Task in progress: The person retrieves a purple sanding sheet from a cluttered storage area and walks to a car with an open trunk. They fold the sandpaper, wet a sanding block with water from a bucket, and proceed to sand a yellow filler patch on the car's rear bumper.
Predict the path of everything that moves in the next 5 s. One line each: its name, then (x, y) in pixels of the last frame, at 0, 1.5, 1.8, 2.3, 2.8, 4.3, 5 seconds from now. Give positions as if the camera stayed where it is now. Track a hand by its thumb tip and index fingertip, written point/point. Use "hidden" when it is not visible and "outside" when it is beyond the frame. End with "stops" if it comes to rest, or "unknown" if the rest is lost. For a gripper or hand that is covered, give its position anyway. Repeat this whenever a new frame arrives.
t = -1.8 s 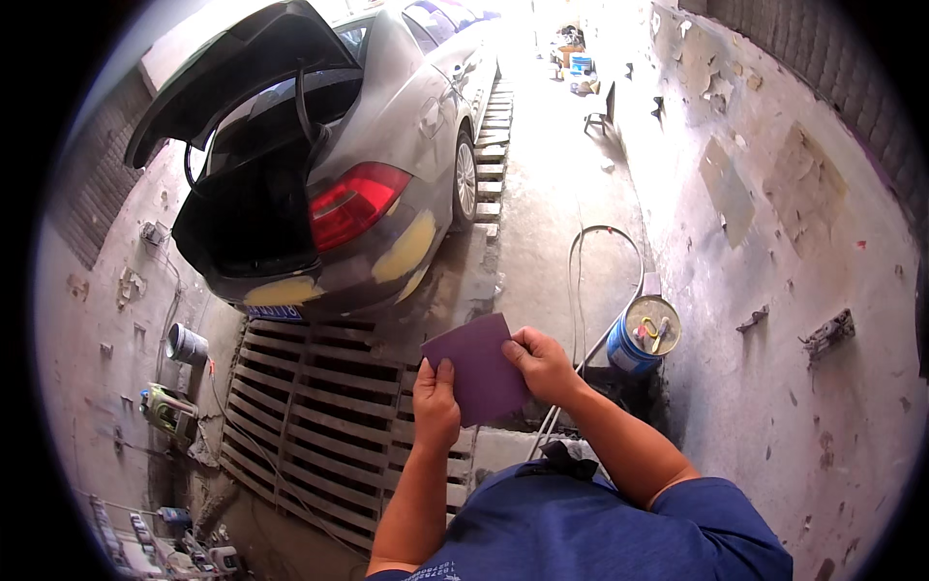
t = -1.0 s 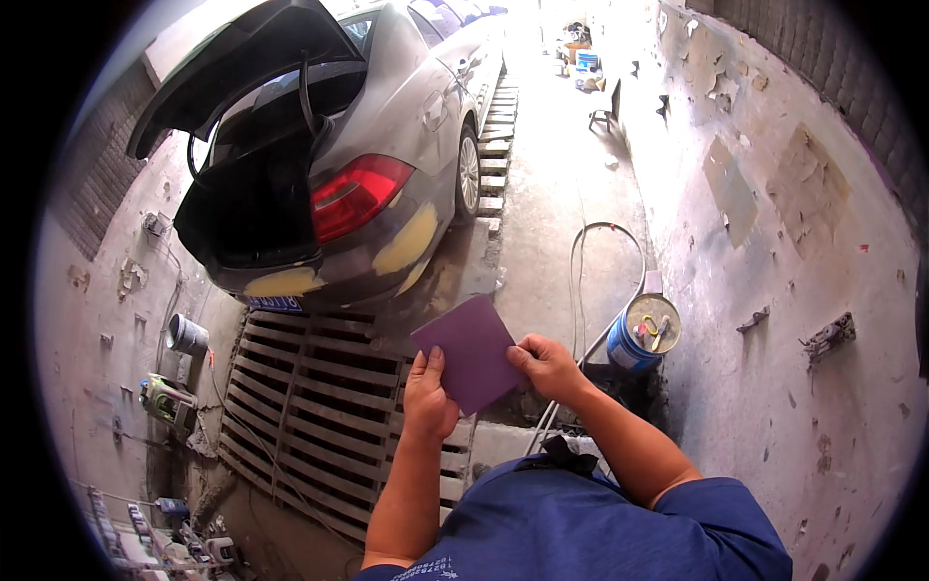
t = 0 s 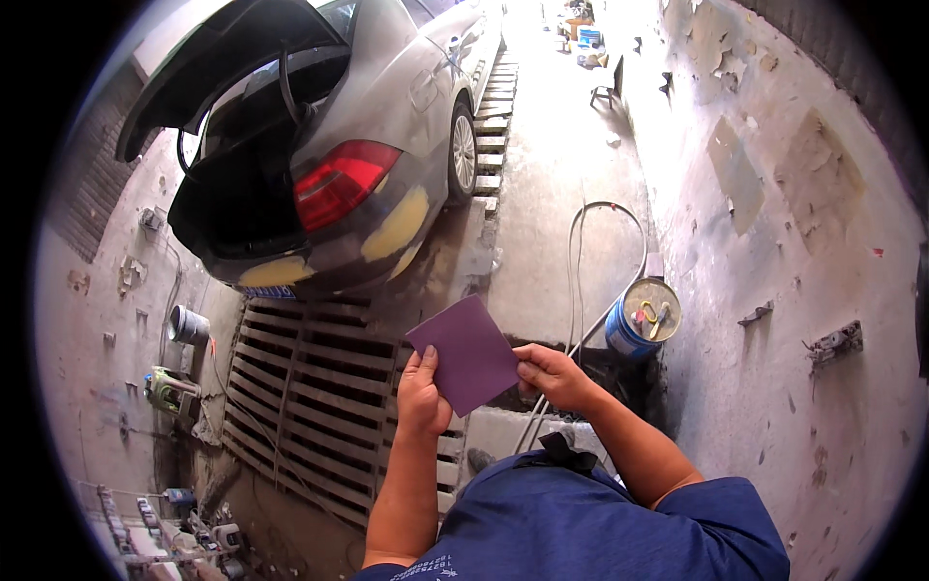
purple sandpaper sheet: (464, 354) (290, 409) (263, 394) (221, 380) (189, 373) (157, 348) (147, 351)
left hand: (431, 347)/(443, 334) (272, 411)/(280, 415) (248, 400)/(256, 404) (210, 390)/(215, 390) (195, 388)/(182, 375) (153, 353)/(157, 350) (143, 353)/(147, 350)
right hand: (518, 368)/(504, 362) (282, 372)/(290, 379) (255, 363)/(259, 367) (217, 363)/(224, 365) (189, 362)/(192, 360) (152, 336)/(156, 337) (145, 337)/(147, 339)

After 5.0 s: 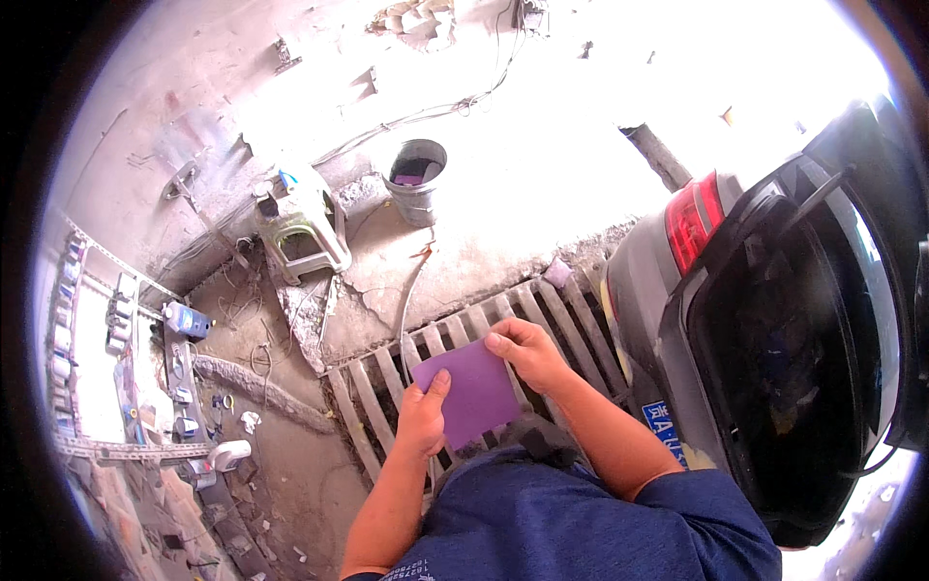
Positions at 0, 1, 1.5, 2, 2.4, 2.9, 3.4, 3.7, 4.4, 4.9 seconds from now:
purple sandpaper sheet: (467, 391) (421, 231) (373, 181) (364, 160) (367, 139) (369, 147) (354, 189) (353, 232) (353, 243) (364, 201)
left hand: (442, 371)/(457, 368) (393, 211)/(408, 211) (356, 172)/(361, 172) (346, 149)/(351, 153) (352, 132)/(361, 137) (358, 141)/(366, 146) (342, 182)/(349, 188) (342, 225)/(344, 233) (343, 237)/(347, 244) (356, 196)/(360, 203)
right hand: (487, 338)/(484, 346) (437, 212)/(444, 226) (395, 171)/(407, 182) (383, 153)/(394, 165) (387, 133)/(391, 145) (385, 144)/(385, 153) (383, 181)/(385, 183) (397, 199)/(412, 188) (402, 208)/(418, 194) (416, 177)/(421, 184)

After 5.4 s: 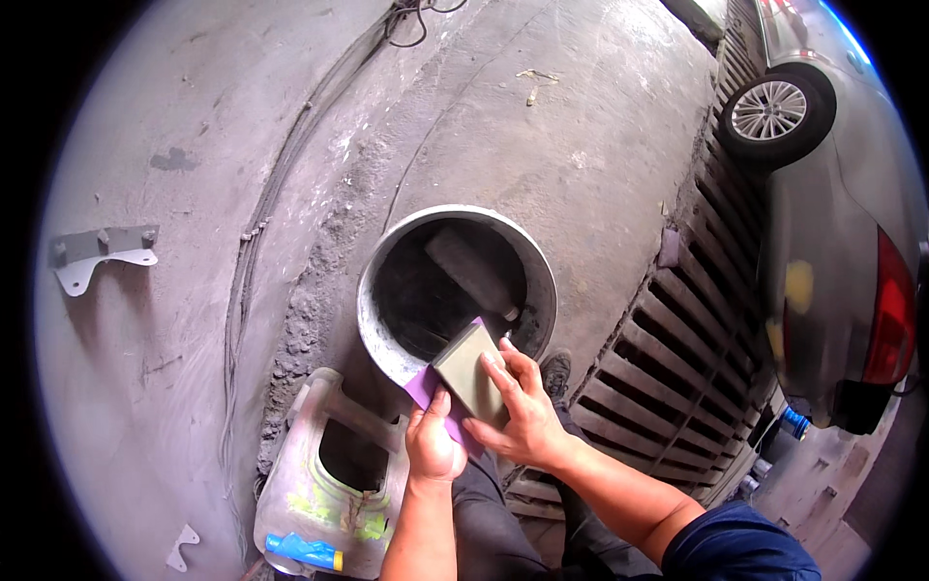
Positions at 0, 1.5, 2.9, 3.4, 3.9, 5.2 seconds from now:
purple sandpaper sheet: (440, 399) (441, 381) (596, 366) (587, 353) (538, 368) (635, 399)
grey-green sanding block: (475, 373) (478, 370) (611, 360) (610, 350) (568, 351) (650, 387)
clear plastic water bottle: (469, 270) (469, 270) (457, 284) (500, 331) (500, 331) (385, 305)
grey-white bucket: (457, 301) (457, 301) (457, 301) (457, 301) (457, 301) (381, 305)
left hand: (437, 386)/(450, 363) (469, 376)/(468, 353) (449, 309)/(468, 279) (503, 352)/(509, 299) (512, 348)/(523, 320) (437, 311)/(422, 290)
right hand: (472, 422)/(484, 353) (488, 375)/(488, 348) (610, 366)/(592, 339) (602, 356)/(562, 327) (550, 386)/(556, 345) (631, 418)/(655, 387)

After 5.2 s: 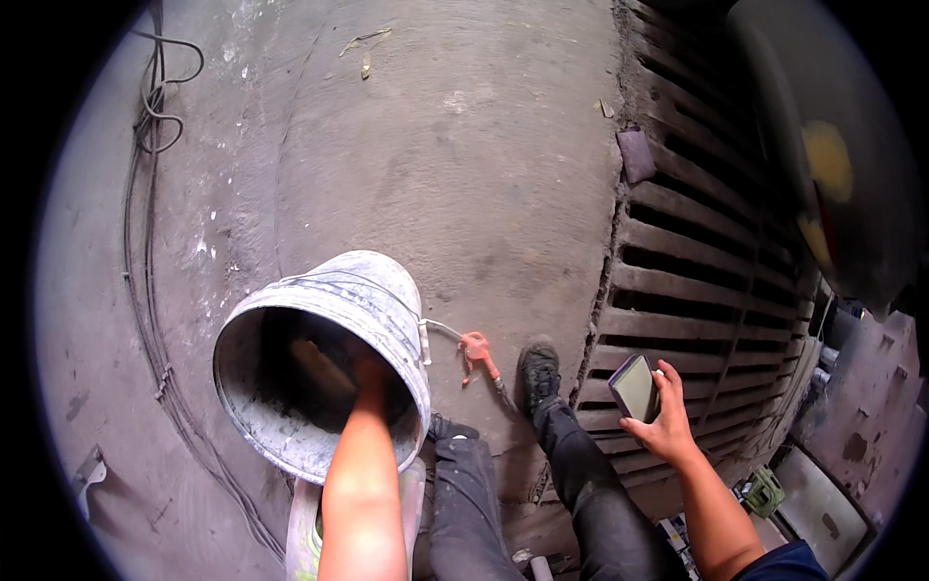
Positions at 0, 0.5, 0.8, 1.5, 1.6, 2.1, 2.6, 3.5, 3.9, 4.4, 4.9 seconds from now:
grey-green sanding block: (634, 389) (637, 391) (636, 391) (634, 391) (633, 389) (632, 390) (630, 391) outside hidden (877, 499) (873, 479)
clear plastic water bottle: (322, 369) (323, 371) (322, 369) hidden hidden hidden hidden (467, 515) (821, 471) (868, 448) (866, 436)
grey-white bucket: (327, 363) (321, 365) (321, 367) (326, 368) (327, 371) (332, 370) (331, 369) (364, 491) (364, 491) hidden hidden
left hand: (385, 344)/(362, 329) (374, 347)/(355, 336) (373, 345)/(356, 336) (377, 340)/(365, 335) (377, 341)/(365, 337) (381, 345)/(374, 345) (380, 338)/(374, 341) (494, 508)/(424, 475) (809, 481)/(847, 420) (852, 458)/(871, 435) (855, 429)/(869, 427)
right hand: (624, 426)/(652, 374) (625, 424)/(655, 376) (624, 426)/(654, 377) (623, 425)/(652, 376) (622, 425)/(651, 375) (621, 424)/(651, 374) (620, 427)/(650, 377) outside/(750, 575) unknown

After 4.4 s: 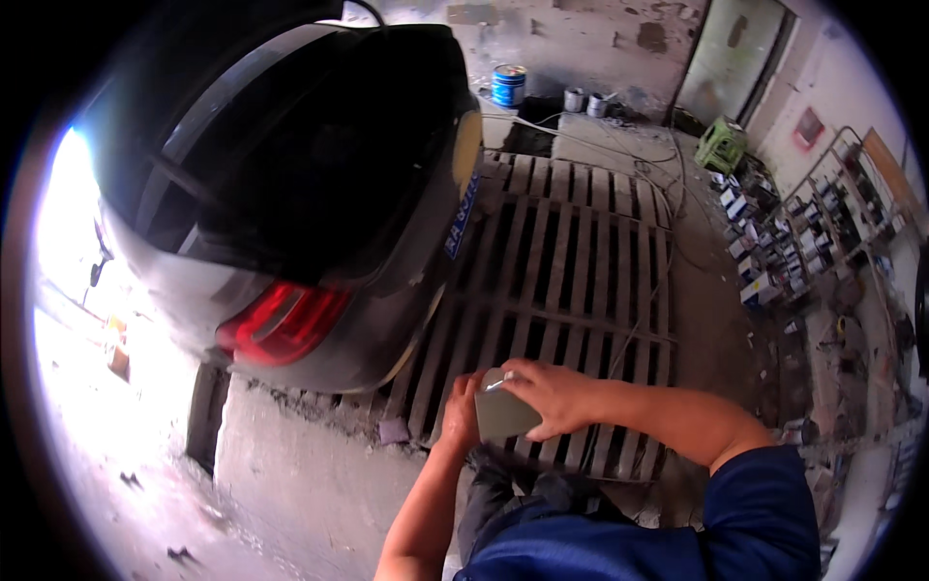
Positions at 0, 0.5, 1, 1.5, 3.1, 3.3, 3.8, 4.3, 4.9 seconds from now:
purple sandpaper sheet: hidden hidden (590, 243) (579, 184) hidden hidden hidden hidden hidden
grey-green sanding block: (507, 411) (541, 325) (590, 229) (584, 176) (469, 184) (469, 175) (466, 183) (467, 189) (464, 168)
clear plastic water bottle: (491, 383) (519, 315) (534, 249) (545, 200) (440, 224) stops
left hand: (498, 408)/(484, 372) (513, 333)/(516, 296) (563, 262)/(563, 227) (571, 210)/(568, 182) (440, 216)/(445, 227) stops
right hand: (532, 431)/(506, 385) (555, 351)/(545, 298) (597, 247)/(593, 217) (585, 185)/(590, 169) (474, 197)/(467, 181) (472, 191)/(465, 174) (470, 197)/(462, 179) (473, 199)/(464, 184) (468, 186)/(461, 170)

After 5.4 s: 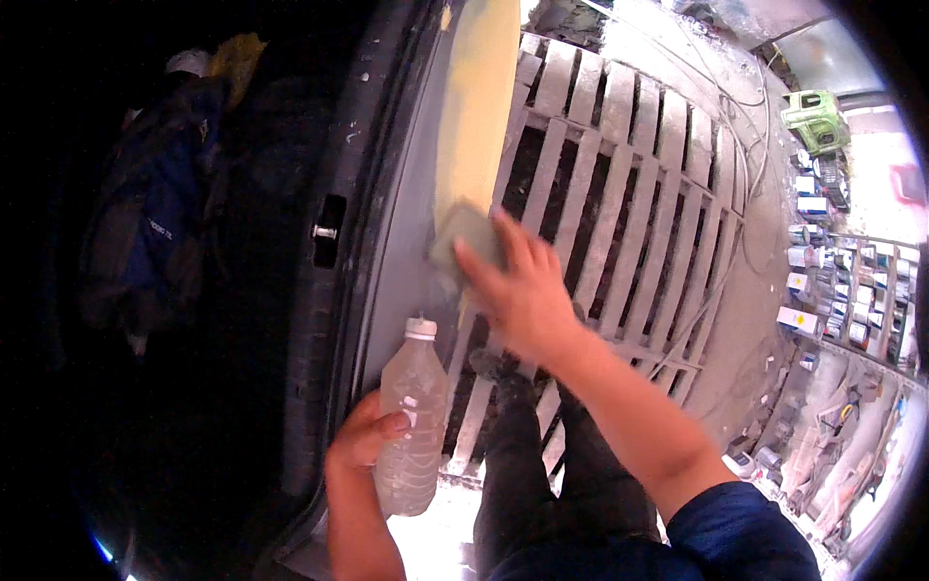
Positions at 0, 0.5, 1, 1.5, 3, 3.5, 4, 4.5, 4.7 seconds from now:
grey-green sanding block: (466, 240) (468, 258) (471, 267) (472, 260) (477, 258) (478, 266) (479, 264) (471, 263) (472, 137)
left hand: (399, 421)/(422, 394) (406, 419)/(424, 395) (409, 405)/(418, 380) (406, 408)/(421, 388) (407, 418)/(421, 390) stops
right hand: (481, 298)/(462, 256) (477, 295)/(460, 247) (478, 300)/(467, 250) (476, 300)/(461, 251) (476, 295)/(471, 239) (475, 301)/(473, 244) (483, 294)/(474, 244) (493, 289)/(464, 245) (489, 193)/(467, 146)

